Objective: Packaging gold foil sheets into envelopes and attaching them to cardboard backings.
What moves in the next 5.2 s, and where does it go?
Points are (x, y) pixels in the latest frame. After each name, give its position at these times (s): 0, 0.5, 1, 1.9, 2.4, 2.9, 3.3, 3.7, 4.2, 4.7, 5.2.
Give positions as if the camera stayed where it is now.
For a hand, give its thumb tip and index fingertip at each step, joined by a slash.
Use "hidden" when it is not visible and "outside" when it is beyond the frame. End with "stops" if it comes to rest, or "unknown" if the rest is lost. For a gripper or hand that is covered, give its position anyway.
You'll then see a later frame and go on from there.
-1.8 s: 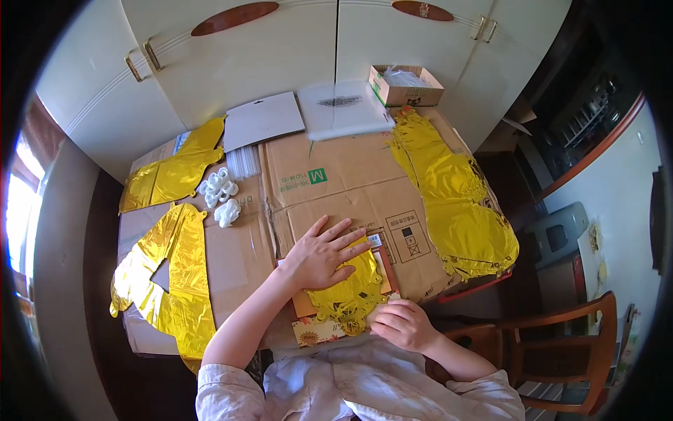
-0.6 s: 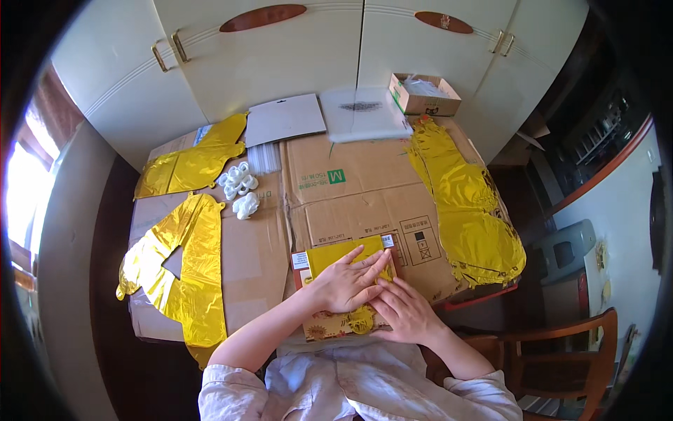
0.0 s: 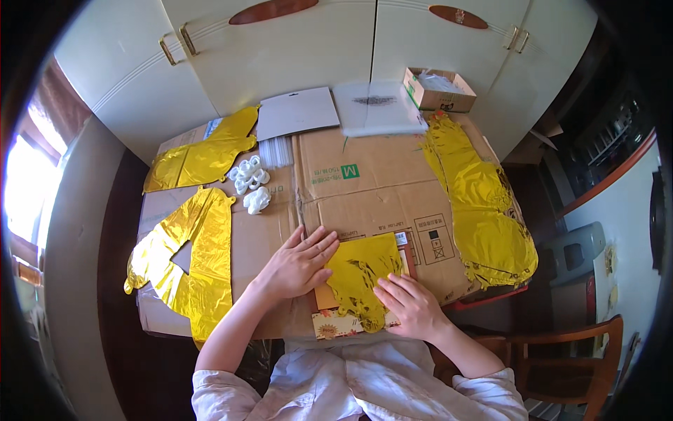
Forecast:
printed FALL card: (362, 290) (362, 290) (362, 290) (362, 290) (362, 290) (370, 296) (465, 302) (469, 233) (464, 231) stops
left hand: (330, 273)/(336, 240) (322, 302)/(333, 272) (360, 266)/(371, 235) (388, 289)/(403, 259) (372, 260)/(391, 237) (368, 264)/(385, 243) (368, 271)/(389, 249) (370, 279)/(391, 254) (370, 283)/(385, 243) (370, 280)/(386, 245) (346, 271)/(354, 237)

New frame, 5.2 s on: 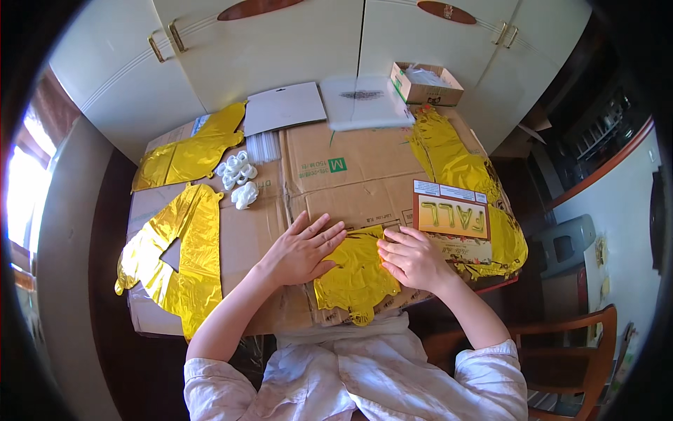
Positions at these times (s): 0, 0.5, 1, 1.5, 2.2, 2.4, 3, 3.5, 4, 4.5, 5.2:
folded gold foil balloon: (353, 274) (351, 273) (354, 272) (353, 272) (354, 269) (354, 263) (346, 232) (346, 234) (349, 244) stops
left hand: (335, 264)/(342, 230) (329, 288)/(343, 266) (314, 288)/(340, 261) (317, 292)/(340, 261) (315, 266)/(335, 230) (319, 257)/(325, 227) (316, 201)/(316, 191) (318, 184)/(312, 164) (316, 194)/(322, 187) (317, 203)/(323, 194) (329, 215)/(330, 193)
right hand: (386, 264)/(384, 253) (381, 276)/(374, 256) (385, 282)/(371, 263) (379, 307)/(359, 280) (369, 236)/(360, 229) (364, 222)/(363, 216) (358, 149)/(345, 161) (344, 183)/(338, 156) (352, 189)/(344, 182) (345, 217)/(341, 193) (344, 231)/(342, 200)

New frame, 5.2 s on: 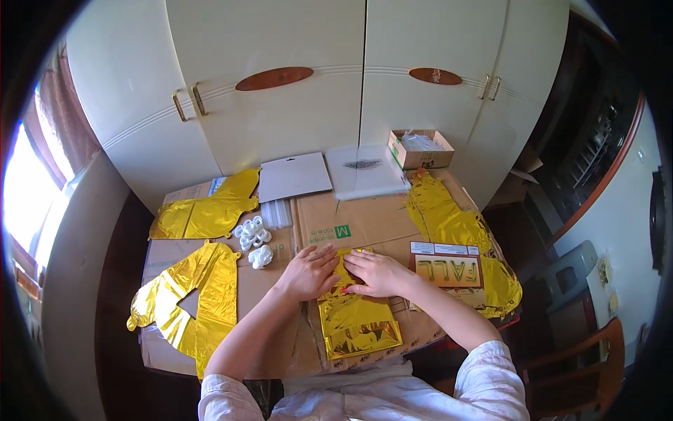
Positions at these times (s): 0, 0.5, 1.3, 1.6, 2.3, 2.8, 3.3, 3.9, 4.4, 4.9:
folded gold foil balloon: (356, 304) (356, 304) (356, 304) (357, 303) (355, 303) (354, 301) (346, 288) (344, 280) stops
printed FALL card: (447, 276) (447, 276) (447, 276) (447, 276) (446, 277) (450, 301) (397, 337) (363, 328) stops
left hand: (336, 276)/(336, 256) (348, 287)/(335, 256) (338, 281)/(332, 257) (338, 283)/(333, 258) (336, 263)/(330, 250) stops
right hand: (349, 290)/(347, 262) (351, 286)/(352, 262) (352, 260)/(355, 248) (353, 260)/(355, 246) (435, 325)/(434, 281) (444, 340)/(442, 317) (401, 378)/(392, 368) (364, 371)/(355, 359) (356, 372)/(350, 346) (351, 343)/(349, 315)

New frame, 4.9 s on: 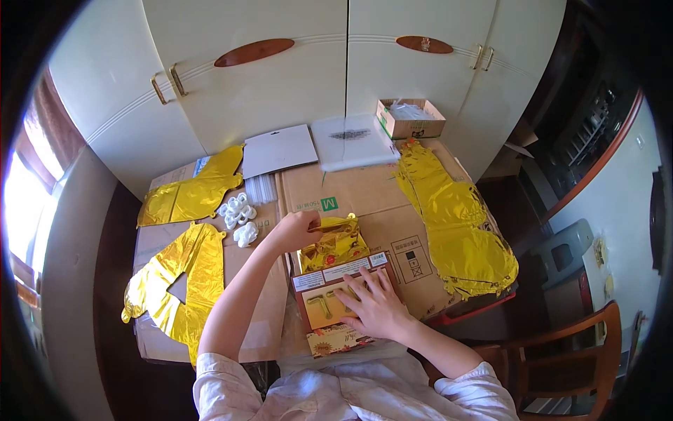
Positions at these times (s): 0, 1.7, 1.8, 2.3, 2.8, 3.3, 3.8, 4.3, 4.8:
folded gold foil balloon: (333, 254) (343, 279) (342, 281) (342, 279) (343, 280) (342, 283) (345, 288) (345, 290) (346, 294)
left hand: (320, 236)/(314, 226) (336, 310)/(333, 309) (337, 310)/(333, 309) (338, 311)/(338, 308) (336, 312)/(339, 305) (333, 318)/(336, 310) (360, 288)/(370, 261) (361, 290)/(374, 267) (356, 283)/(371, 260)
right hand: (342, 321)/(339, 292) (349, 329)/(352, 301) (362, 345)/(357, 318) (364, 346)/(355, 299) (363, 345)/(356, 295) (364, 345)/(358, 303) (364, 343)/(357, 306) stops

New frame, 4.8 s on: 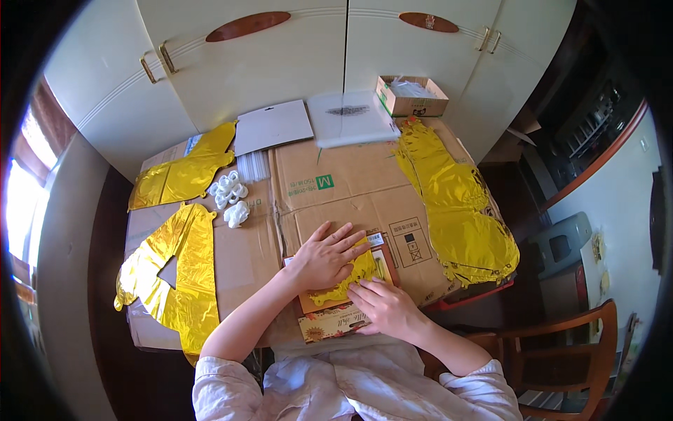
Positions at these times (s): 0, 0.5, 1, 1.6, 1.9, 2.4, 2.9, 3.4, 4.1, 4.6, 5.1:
printed FALL card: (343, 289) (343, 289) (343, 289) (343, 289) (343, 289) (343, 289) (343, 289) (343, 289) (346, 291) (386, 321) (461, 233)
left hand: (352, 266)/(368, 241) (358, 279)/(374, 256) (362, 318)/(363, 268) (329, 317)/(307, 265) (325, 303)/(301, 255) (362, 284)/(354, 243) (371, 282)/(371, 243) (368, 304)/(374, 264) (354, 280)/(375, 259) (357, 282)/(375, 261) (357, 289)/(378, 266)
right hand: (361, 328)/(352, 293) (361, 329)/(353, 294) (363, 329)/(359, 299) (364, 329)/(353, 294) (363, 328)/(353, 294) (362, 330)/(354, 296) (361, 330)/(354, 297) (362, 330)/(356, 300) (362, 328)/(356, 316) (418, 342)/(412, 340) (479, 260)/(479, 258)

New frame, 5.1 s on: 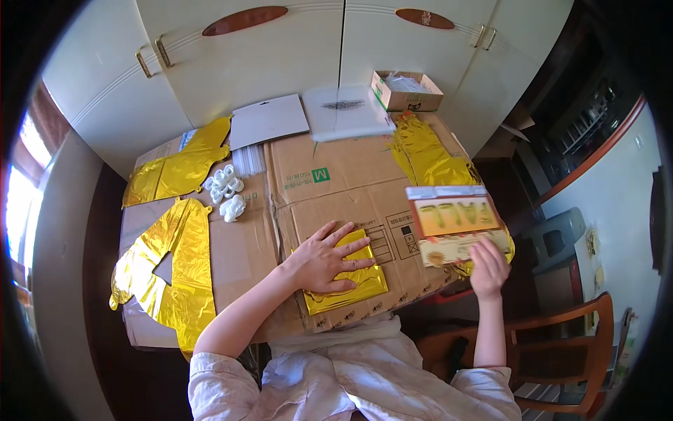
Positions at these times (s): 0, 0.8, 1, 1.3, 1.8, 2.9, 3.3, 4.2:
folded gold foil balloon: (343, 274) (341, 274) (342, 273) (342, 274) (344, 304) (327, 269) stops
printed FALL card: (457, 225) (433, 222) stops
left hand: (355, 282)/(375, 258) (354, 278)/(372, 253) (354, 272)/(373, 252) (355, 279)/(374, 254) (356, 323)/(367, 281) (296, 259)/(303, 249) stops
right hand: (476, 252)/(475, 250) (382, 301)/(379, 284) (383, 297)/(380, 281) (382, 291)/(386, 270) (379, 317)/(371, 310) (367, 247)/(356, 244) (364, 250)/(353, 243) (354, 247)/(362, 244)

